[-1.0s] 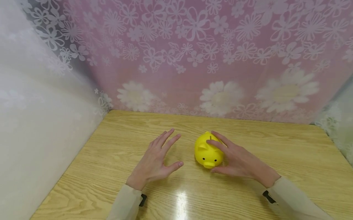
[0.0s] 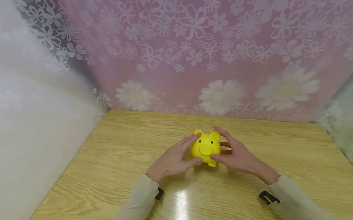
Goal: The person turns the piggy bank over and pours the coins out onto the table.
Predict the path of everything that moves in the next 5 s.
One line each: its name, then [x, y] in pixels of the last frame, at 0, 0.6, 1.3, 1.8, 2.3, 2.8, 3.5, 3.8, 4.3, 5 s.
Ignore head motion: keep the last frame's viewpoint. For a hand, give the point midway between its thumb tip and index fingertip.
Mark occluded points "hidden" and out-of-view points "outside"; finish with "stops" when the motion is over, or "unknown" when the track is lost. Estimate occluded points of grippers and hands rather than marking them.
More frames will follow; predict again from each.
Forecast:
round black plug: hidden hidden [209, 158] [207, 155] [210, 155] [210, 158] [212, 154] [212, 149] stops
left hand: [205, 145] [205, 146] [209, 155] [210, 152] [210, 149] [210, 142] [210, 137] [209, 133] [210, 132] [212, 134]
right hand: [215, 142] [214, 150] [219, 143] [218, 144] [219, 145] [218, 147] [222, 145] [221, 148] [217, 150] [217, 153]

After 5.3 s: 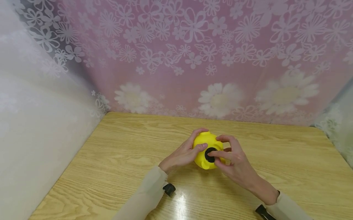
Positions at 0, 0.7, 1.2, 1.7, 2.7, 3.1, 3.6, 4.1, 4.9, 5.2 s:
right hand: [216, 158] [219, 152] [217, 151] [219, 151] stops

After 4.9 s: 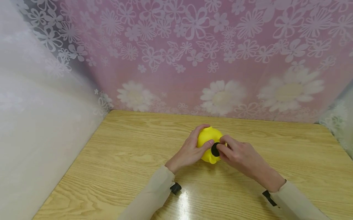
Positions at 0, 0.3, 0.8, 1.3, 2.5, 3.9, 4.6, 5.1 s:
round black plug: [216, 149] [216, 149] [217, 150] [216, 148] [216, 147] [218, 146] [243, 151] [253, 161]
left hand: [216, 133] [216, 134] [216, 134] [214, 133] [214, 132] [215, 131] [209, 130] [208, 130]
right hand: [223, 150] [223, 151] [223, 152] [219, 151] [221, 150] [225, 149] [248, 154] [256, 162]

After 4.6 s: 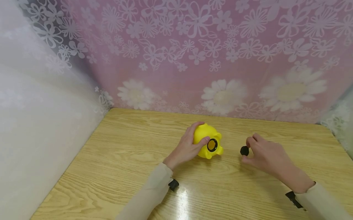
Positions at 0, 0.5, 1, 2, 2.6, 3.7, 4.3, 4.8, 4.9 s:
yellow piggy bank: [207, 141] [207, 141] [207, 142] [218, 156] [218, 151] [217, 148] [218, 142] [216, 147] [215, 149]
round black plug: [244, 151] [254, 161] [252, 157] hidden hidden hidden hidden hidden hidden
left hand: [211, 129] [210, 130] [210, 130] [222, 145] [218, 133] [219, 152] [217, 151] [217, 145] [217, 142]
right hand: [249, 154] [257, 162] [254, 158] [235, 147] [227, 142] [227, 153] [228, 152] [223, 146] [224, 143]

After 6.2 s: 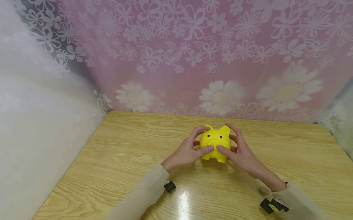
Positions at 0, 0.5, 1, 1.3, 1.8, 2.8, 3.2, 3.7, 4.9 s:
yellow piggy bank: [215, 144] [216, 137] [217, 131] [216, 131] [214, 144] [211, 148] [216, 113] [216, 116] [213, 132]
left hand: [215, 137] [215, 138] [214, 146] [214, 145] [214, 132] [213, 133] [215, 121] [215, 128] [207, 136]
right hand: [225, 135] [225, 138] [227, 147] [227, 147] [222, 130] [218, 135] [225, 120] [226, 129] [218, 136]

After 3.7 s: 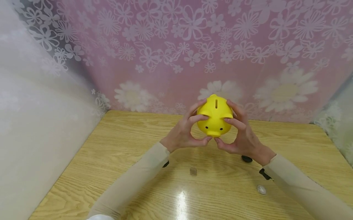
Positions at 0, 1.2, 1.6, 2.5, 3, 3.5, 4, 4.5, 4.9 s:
yellow piggy bank: [215, 116] [211, 132] [218, 131] [224, 130] [222, 130] [220, 129] [213, 135] [211, 143] [210, 145]
silver coin: [193, 172] [193, 172] [193, 172] [158, 215] [186, 158] stops
left hand: [213, 128] [206, 136] [183, 179] [179, 191] [193, 145] [216, 139] [214, 133] stops
right hand: [224, 128] [216, 136] [224, 137] [230, 136] [228, 138] [225, 144] [219, 139] [216, 135] [216, 133]

